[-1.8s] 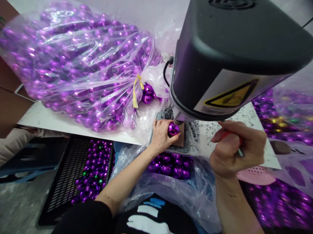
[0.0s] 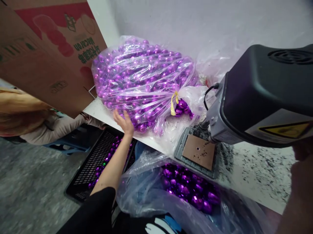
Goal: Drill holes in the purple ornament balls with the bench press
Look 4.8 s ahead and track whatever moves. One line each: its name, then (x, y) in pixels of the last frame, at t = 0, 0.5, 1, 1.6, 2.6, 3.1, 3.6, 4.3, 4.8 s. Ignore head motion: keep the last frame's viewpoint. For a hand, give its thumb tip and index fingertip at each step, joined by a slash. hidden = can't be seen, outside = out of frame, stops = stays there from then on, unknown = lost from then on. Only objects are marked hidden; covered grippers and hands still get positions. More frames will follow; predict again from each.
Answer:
purple ornament ball: hidden hidden hidden (171, 134) (189, 144) (193, 146) (201, 147) stops
drill press lever with red handle: hidden hidden hidden hidden outside outside outside (309, 162) (280, 169)
left hand: (128, 111)/(120, 105) (147, 102)/(142, 100) (169, 120)/(159, 107) (161, 127)/(164, 119) (189, 145)/(193, 137) (195, 150)/(195, 138) (200, 152)/(205, 140) (208, 153)/(204, 141) (209, 153)/(205, 141)

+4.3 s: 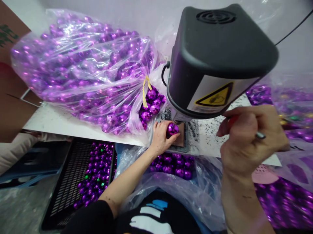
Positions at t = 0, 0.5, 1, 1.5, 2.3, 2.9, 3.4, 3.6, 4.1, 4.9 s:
purple ornament ball: hidden hidden hidden hidden hidden (159, 117) (158, 122) (157, 122) (156, 123) (159, 132)
drill press lever with red handle: (236, 122) (221, 133) (217, 134) (227, 122) (250, 93) (249, 93) (247, 95) (247, 95) (242, 99) (244, 99)
left hand: (178, 133)/(173, 124) (179, 133)/(173, 124) (178, 133)/(173, 124) (178, 133)/(173, 124) (159, 117)/(157, 115) (160, 123)/(158, 111) (153, 118)/(161, 118) (151, 117)/(161, 119) (149, 120)/(163, 121) (157, 133)/(160, 123)
right hand: (243, 112)/(224, 116) (224, 132)/(216, 122) (215, 136)/(210, 126) unknown

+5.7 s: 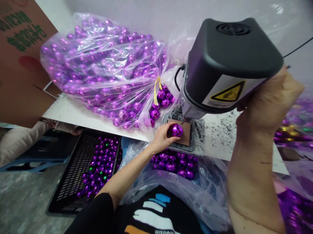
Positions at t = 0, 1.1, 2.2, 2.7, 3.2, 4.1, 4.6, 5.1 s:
purple ornament ball: (177, 131) (178, 129) (180, 128) (180, 128) (180, 129) (180, 128) (178, 139) hidden
drill press lever with red handle: (254, 92) (255, 95) (256, 92) (251, 108) (228, 129) (219, 135) (259, 93) (258, 93)
left hand: (179, 138)/(177, 123) (184, 135)/(178, 123) (183, 135)/(180, 122) (185, 132)/(180, 123) (185, 132)/(181, 123) (185, 132)/(180, 123) (184, 146)/(180, 130) (158, 117)/(159, 108)
right hand: (282, 50)/(247, 83) (291, 48)/(248, 84) (283, 52)/(246, 83) (261, 94)/(242, 107) (229, 128)/(222, 122) (209, 131)/(210, 126) (272, 62)/(241, 86) (270, 66)/(240, 86)

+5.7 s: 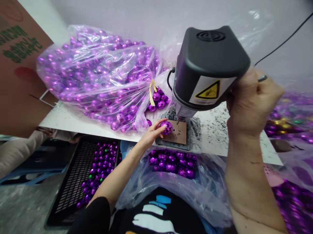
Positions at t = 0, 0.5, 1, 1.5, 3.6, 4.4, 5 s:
purple ornament ball: (167, 128) (173, 129) (175, 127) (177, 128) (175, 129) hidden hidden
purple ornament ball: (148, 123) (148, 123) (148, 123) (148, 123) (148, 123) (149, 122) (165, 124)
drill press lever with red handle: (240, 88) (240, 87) (240, 89) (240, 90) (239, 98) (243, 91) (242, 90)
left hand: (167, 125)/(168, 119) (178, 134)/(174, 122) (179, 133)/(176, 120) (182, 132)/(176, 123) (182, 133)/(175, 123) (154, 126)/(153, 119) (161, 118)/(168, 122)
right hand: (250, 67)/(225, 86) (250, 67)/(226, 87) (253, 68)/(227, 88) (253, 70)/(230, 90) (254, 89)/(226, 99) (253, 69)/(224, 89) (252, 68)/(227, 91)

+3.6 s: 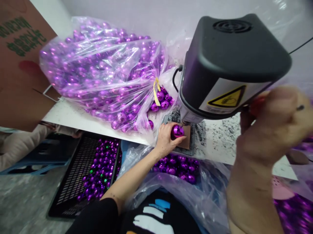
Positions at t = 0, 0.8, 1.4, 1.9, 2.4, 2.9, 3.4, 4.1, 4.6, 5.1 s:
purple ornament ball: (150, 125) (150, 123) (167, 127) (174, 130) (179, 131) (179, 131) (178, 132) (179, 131) (174, 152) hidden
drill press lever with red handle: (258, 105) (264, 98) (264, 96) (262, 96) (263, 96) (244, 129) (231, 137) (218, 138) (234, 123) (260, 99)
left hand: (184, 137)/(177, 126) (154, 127)/(154, 120) (163, 120)/(170, 124) (179, 135)/(174, 123) (183, 137)/(179, 125) (184, 138)/(179, 125) (184, 138)/(180, 125) (184, 138)/(180, 126) (181, 161)/(179, 140) (157, 111)/(159, 101)
right hand: (281, 97)/(240, 105) (284, 71)/(239, 93) (282, 70)/(242, 96) (283, 70)/(243, 95) (286, 70)/(244, 96) (253, 120)/(232, 121) (232, 136)/(225, 127) (220, 140)/(216, 130) unknown

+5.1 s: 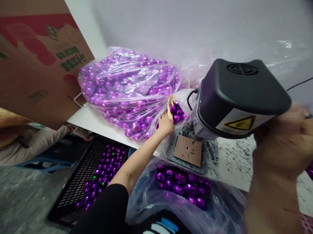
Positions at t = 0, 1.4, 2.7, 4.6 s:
drill press lever with red handle: (275, 125) (277, 124) (258, 153) (272, 127)
left hand: (170, 123)/(172, 115) (189, 152)/(186, 138) (197, 153)/(191, 140) (183, 180)/(185, 155)
right hand: (291, 104)/(258, 117) (294, 105)/(258, 121) (263, 149)/(246, 142) (301, 110)/(258, 122)

